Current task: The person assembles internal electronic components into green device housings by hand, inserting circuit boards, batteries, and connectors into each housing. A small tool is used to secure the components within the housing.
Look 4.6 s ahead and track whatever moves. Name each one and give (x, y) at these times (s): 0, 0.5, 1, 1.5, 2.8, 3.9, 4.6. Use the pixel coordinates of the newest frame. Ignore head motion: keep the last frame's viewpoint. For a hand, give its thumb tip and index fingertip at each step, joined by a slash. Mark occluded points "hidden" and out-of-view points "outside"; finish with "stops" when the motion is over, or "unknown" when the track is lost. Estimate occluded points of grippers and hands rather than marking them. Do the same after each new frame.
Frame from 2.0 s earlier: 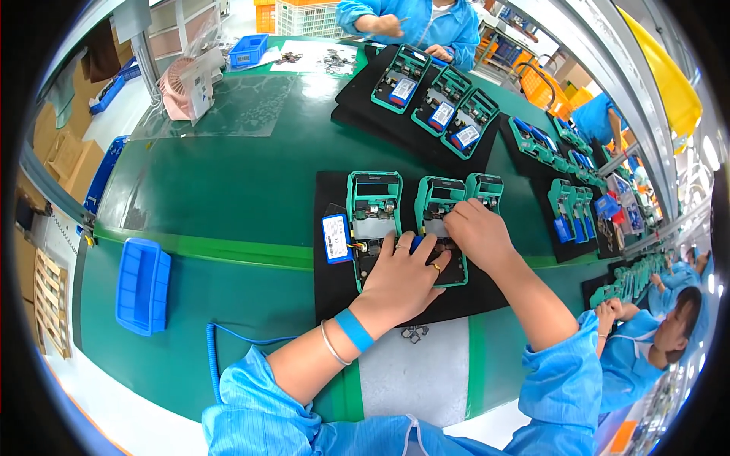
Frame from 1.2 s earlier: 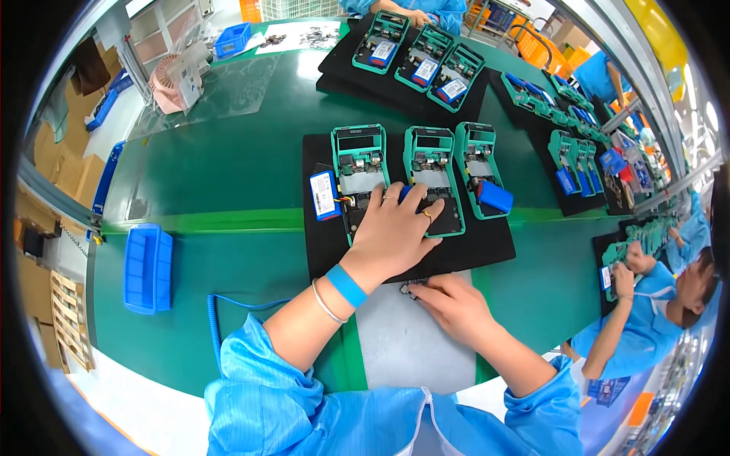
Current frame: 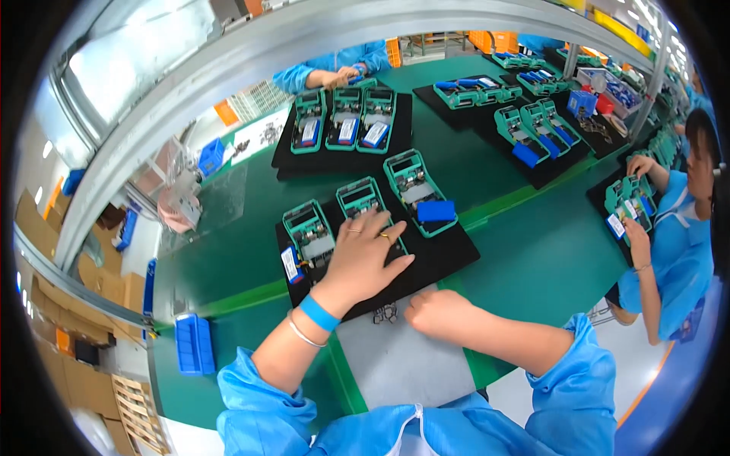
black foam tray with three green housings: (376, 251) (376, 251) (376, 251) (376, 251) (376, 251) (376, 251) (405, 254)
blue battery pack: (436, 212) (444, 203) (421, 227) hidden hidden (598, 232) (598, 232)
left hand: (409, 261)/(401, 226) (467, 204)/(454, 184) (443, 194)/(436, 205) (458, 230)/(453, 201) (425, 249)/(420, 225) (405, 256)/(401, 225) (314, 309)/(309, 288)
right hand: (424, 319)/(425, 316) (443, 311)/(440, 310) (456, 304)/(455, 304) (460, 294)/(459, 293) (420, 210)/(417, 206) (450, 212)/(458, 208) (503, 247)/(502, 242)

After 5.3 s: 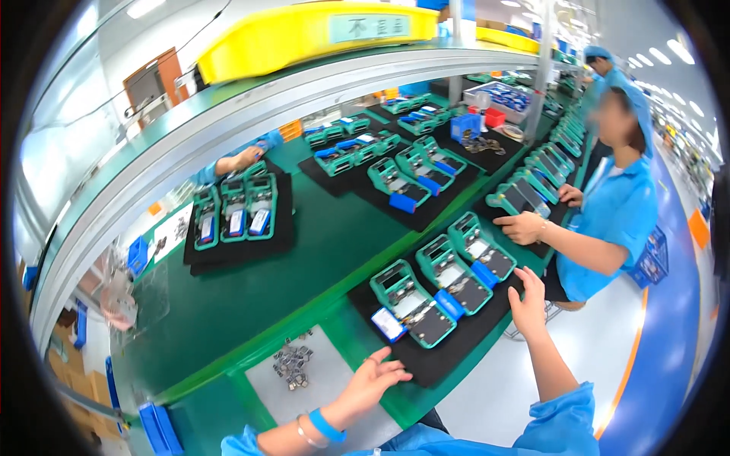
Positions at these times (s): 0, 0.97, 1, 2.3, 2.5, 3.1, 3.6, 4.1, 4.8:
black foam tray with three green housings: (447, 296) (453, 272) stops
black foam tray with three green housings: (237, 219) (237, 219) (237, 219) (243, 251) (249, 269) (267, 307) stops
blue battery pack: (206, 229) (206, 229) (206, 229) (206, 229) (206, 229) (206, 229) (206, 229) (247, 325) (228, 333)
left hand: (403, 373)/(389, 350) (199, 291)/(194, 283) (194, 287)/(188, 280) (192, 305)/(191, 302) (201, 339)/(199, 335) (222, 386)/(211, 372) (215, 384)/(190, 363) (234, 344)/(218, 320) (216, 355)/(205, 337)
right hand: (512, 292)/(518, 272) (286, 264)/(298, 242) (283, 259)/(294, 239) (312, 262)/(319, 245) (330, 281)/(333, 265) (305, 357)/(303, 351) (285, 396)/(285, 390) (290, 388)/(290, 383) (294, 390)/(292, 386)

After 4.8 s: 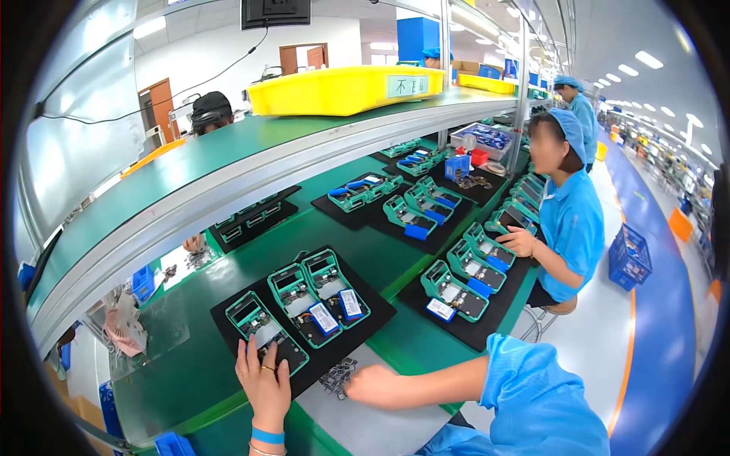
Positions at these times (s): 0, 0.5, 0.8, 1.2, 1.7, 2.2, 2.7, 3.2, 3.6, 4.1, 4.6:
blue battery pack: (268, 354) (253, 361) (260, 369) stops
left hand: (286, 365)/(273, 348) (252, 369)/(243, 356) (252, 370)/(243, 365) (293, 385)/(279, 374) (300, 386)/(285, 369) (300, 384)/(287, 369) (300, 385)/(286, 370) (299, 383)/(287, 368) (298, 382)/(284, 366) (298, 381)/(285, 366) (289, 373)/(278, 358)
right hand: (365, 391)/(362, 388) (305, 371)/(301, 370) (278, 353)/(269, 352) (278, 350)/(273, 350) (275, 343)/(271, 342) (277, 344)/(274, 344) (278, 344)/(269, 341) (276, 341)/(271, 339) (284, 353)/(268, 343) (272, 338)/(267, 336) (348, 383)/(344, 379)

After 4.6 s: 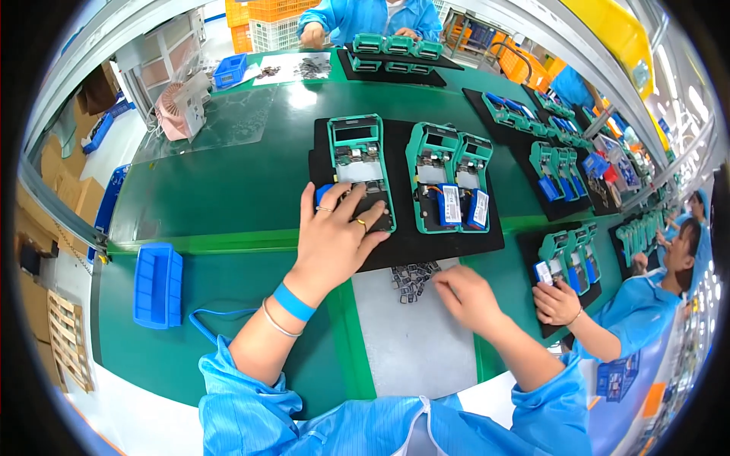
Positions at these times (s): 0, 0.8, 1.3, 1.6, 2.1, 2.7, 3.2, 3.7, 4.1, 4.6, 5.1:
blue battery pack: (449, 205) (473, 201) (438, 191) hidden hidden hidden hidden hidden hidden hidden hidden
left hand: (380, 236)/(380, 208) (477, 223)/(488, 191) (444, 215)/(441, 180) (472, 235)/(470, 185) (459, 231)/(449, 189) (448, 226)/(437, 187) (446, 225)/(433, 187) (441, 225)/(429, 187) (441, 226)/(429, 188) (445, 226)/(434, 187) (453, 227)/(443, 188)
right hand: (438, 283)/(437, 277) (457, 278)/(464, 271) (464, 277)/(472, 272) (461, 283)/(468, 278) (466, 290)/(465, 286) (464, 292)/(465, 288) (447, 176)/(445, 172) (443, 176)/(440, 170) (445, 169)/(446, 165) (452, 244)/(455, 239) (452, 277)/(455, 271)

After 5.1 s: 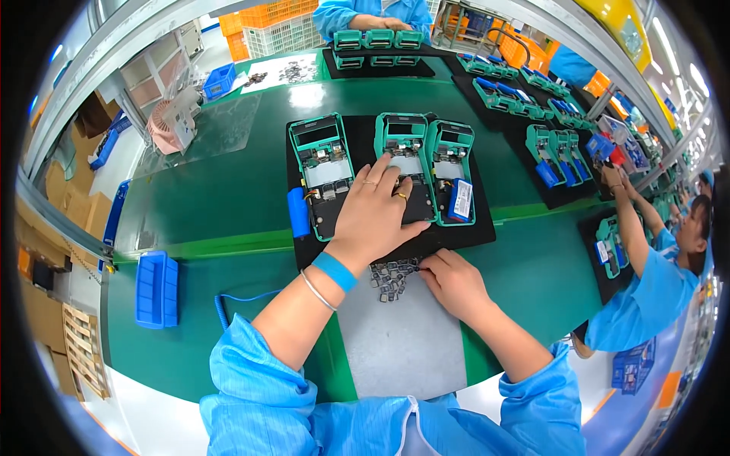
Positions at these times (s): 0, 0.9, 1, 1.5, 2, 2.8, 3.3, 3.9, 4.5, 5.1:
black foam tray with three green housings: (390, 188) (390, 188) (390, 188) (390, 188) (390, 188) (390, 188) (390, 188) (392, 188) (487, 245) (537, 284)
blue battery pack: (460, 199) (470, 191) (463, 193) hidden hidden (437, 188) stops
left hand: (420, 223)/(407, 183) (490, 216)/(507, 177) (486, 215)/(499, 184) (490, 221)/(501, 176) (487, 218)/(499, 187) (465, 208)/(471, 182) (466, 210)/(472, 182) (300, 195)/(285, 185) (473, 268)/(424, 224) (528, 329)/(488, 286)
right hand: (424, 276)/(427, 269) (455, 285)/(458, 280) (454, 284)/(457, 279) (522, 224)/(517, 219) (521, 203)/(521, 196) (471, 168)/(467, 157) (477, 156)/(477, 151) (494, 184)/(493, 168) (578, 248)/(582, 230) (597, 279)/(603, 267)

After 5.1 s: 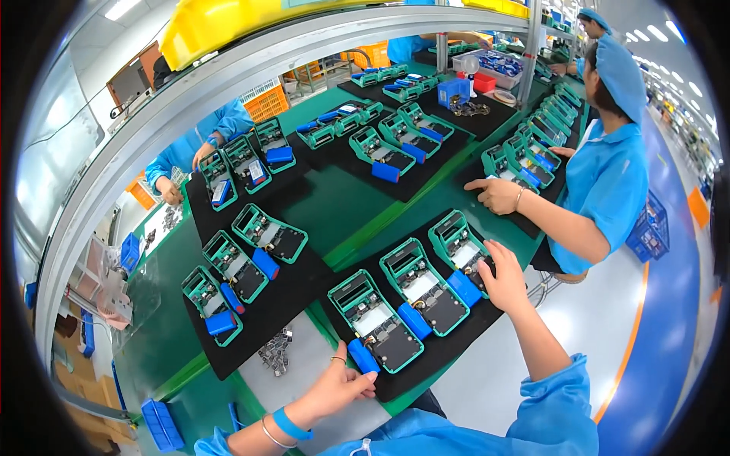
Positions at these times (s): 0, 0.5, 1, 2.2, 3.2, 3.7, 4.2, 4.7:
black foam tray with three green housings: (420, 306) (432, 284) (427, 268) stops
blue battery pack: (220, 323) (220, 323) (220, 323) (201, 335) (197, 345) stops
left hand: (376, 375)/(338, 346) (409, 353)/(363, 329) (397, 359)/(377, 324) (186, 327)/(190, 326) (226, 365)/(213, 350) (226, 366)/(214, 351) (225, 364)/(212, 348) (222, 343)/(208, 328)
right hand: (482, 264)/(488, 243) (489, 241)/(492, 228) (422, 285)/(415, 263) (267, 386)/(267, 383) (208, 331)/(206, 331) (211, 332)/(208, 332) (205, 326)/(202, 324) (268, 380)/(262, 374)

